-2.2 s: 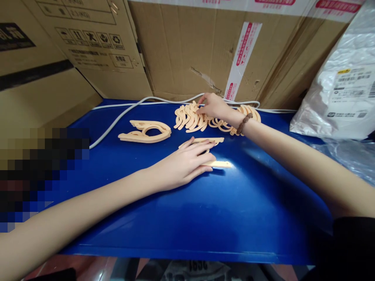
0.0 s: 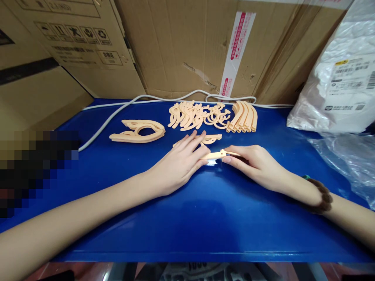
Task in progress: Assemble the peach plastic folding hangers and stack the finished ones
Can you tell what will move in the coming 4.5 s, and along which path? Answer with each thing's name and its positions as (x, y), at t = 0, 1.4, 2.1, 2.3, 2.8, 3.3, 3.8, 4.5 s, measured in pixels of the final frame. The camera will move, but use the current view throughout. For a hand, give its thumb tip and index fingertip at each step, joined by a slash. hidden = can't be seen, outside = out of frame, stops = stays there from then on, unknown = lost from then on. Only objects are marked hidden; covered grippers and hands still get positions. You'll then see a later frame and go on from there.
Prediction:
right hand: (224, 159)/(219, 159) (222, 156)/(228, 163) (222, 157)/(227, 164) (224, 158)/(226, 162) (224, 160)/(228, 156) (224, 161)/(227, 152) (224, 162)/(225, 148) (221, 164)/(236, 166)

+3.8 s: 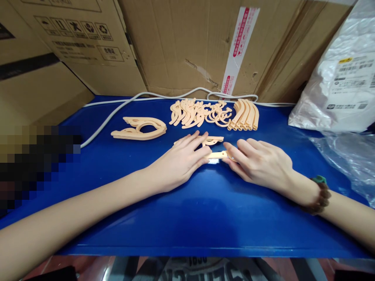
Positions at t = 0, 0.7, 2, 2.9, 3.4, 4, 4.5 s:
peach folding hanger: (208, 150) (208, 151) (206, 159) (203, 162) (203, 162) (202, 157) (202, 153)
short peach hanger end piece: (231, 157) (235, 159) (238, 175) (228, 163) (212, 164) hidden hidden
left hand: (207, 160)/(209, 155) (209, 162)/(207, 159) (208, 158)/(213, 153) (204, 156)/(207, 140) (203, 153)/(204, 138) (205, 157)/(210, 137) (206, 158)/(210, 139)
right hand: (226, 159)/(227, 146) (223, 162)/(238, 163) (223, 187)/(235, 175) (220, 195)/(222, 177) (218, 197)/(218, 176) (222, 181)/(210, 174) (225, 167)/(215, 163)

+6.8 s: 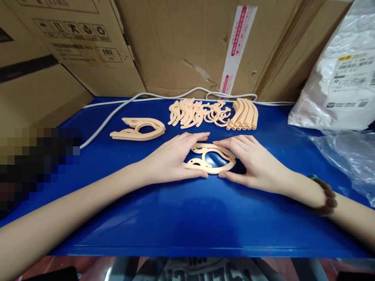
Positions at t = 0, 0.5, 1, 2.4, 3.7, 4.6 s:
peach folding hanger: (210, 158) (190, 142) (140, 123) (141, 126) (145, 124) (145, 124)
left hand: (208, 177)/(210, 135) (184, 158)/(193, 116) (141, 131)/(143, 104) (139, 136)/(143, 111) (151, 138)/(160, 109) (151, 138)/(159, 110)
right hand: (220, 175)/(213, 147) (228, 169)/(222, 129) (223, 174)/(213, 148) stops

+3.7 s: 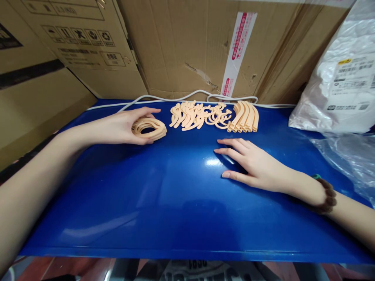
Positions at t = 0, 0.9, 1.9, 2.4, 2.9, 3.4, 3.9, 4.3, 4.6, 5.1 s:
left hand: (153, 140)/(162, 112) (152, 140)/(160, 112) (153, 140)/(158, 111) (152, 140)/(158, 111) (128, 141)/(139, 106) (126, 140)/(137, 106) stops

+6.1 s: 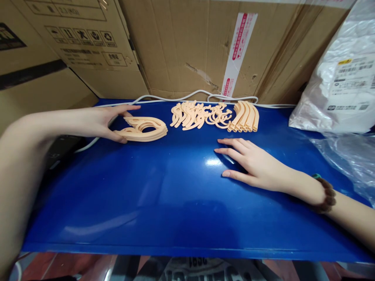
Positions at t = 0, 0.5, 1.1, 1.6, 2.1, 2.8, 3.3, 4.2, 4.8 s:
left hand: (130, 139)/(136, 105) (129, 142)/(136, 106) (200, 162)/(205, 136) (211, 162)/(210, 141) (209, 160)/(209, 141) (224, 141)/(227, 118) (230, 130)/(239, 112) (222, 162)/(236, 139) (214, 168)/(225, 149)

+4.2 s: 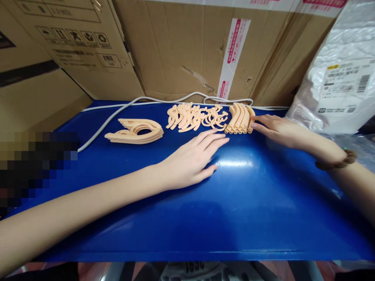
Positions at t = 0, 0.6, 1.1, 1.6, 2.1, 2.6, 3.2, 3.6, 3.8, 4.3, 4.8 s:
pair of long peach hanger arms: (251, 116) (256, 118) (256, 119) (262, 121) (261, 106) (220, 154) (215, 151) stops
left hand: (217, 164)/(231, 141) (209, 170)/(220, 151) (209, 170)/(216, 151) (209, 169)/(212, 151) (210, 166)/(212, 141) (206, 154)/(206, 147) (202, 153)/(199, 149) (201, 154)/(198, 149) (201, 156)/(196, 151) (201, 157)/(196, 152) (202, 158)/(199, 148)
right hand: (251, 126)/(248, 119) (254, 124)/(255, 122) (256, 123)/(257, 121) (262, 127)/(271, 124) (263, 123)/(272, 108) (232, 162)/(233, 162) (227, 159)/(229, 156) (229, 154)/(230, 151) (234, 128)/(234, 128) (225, 111)/(225, 113) (222, 109)/(224, 111)

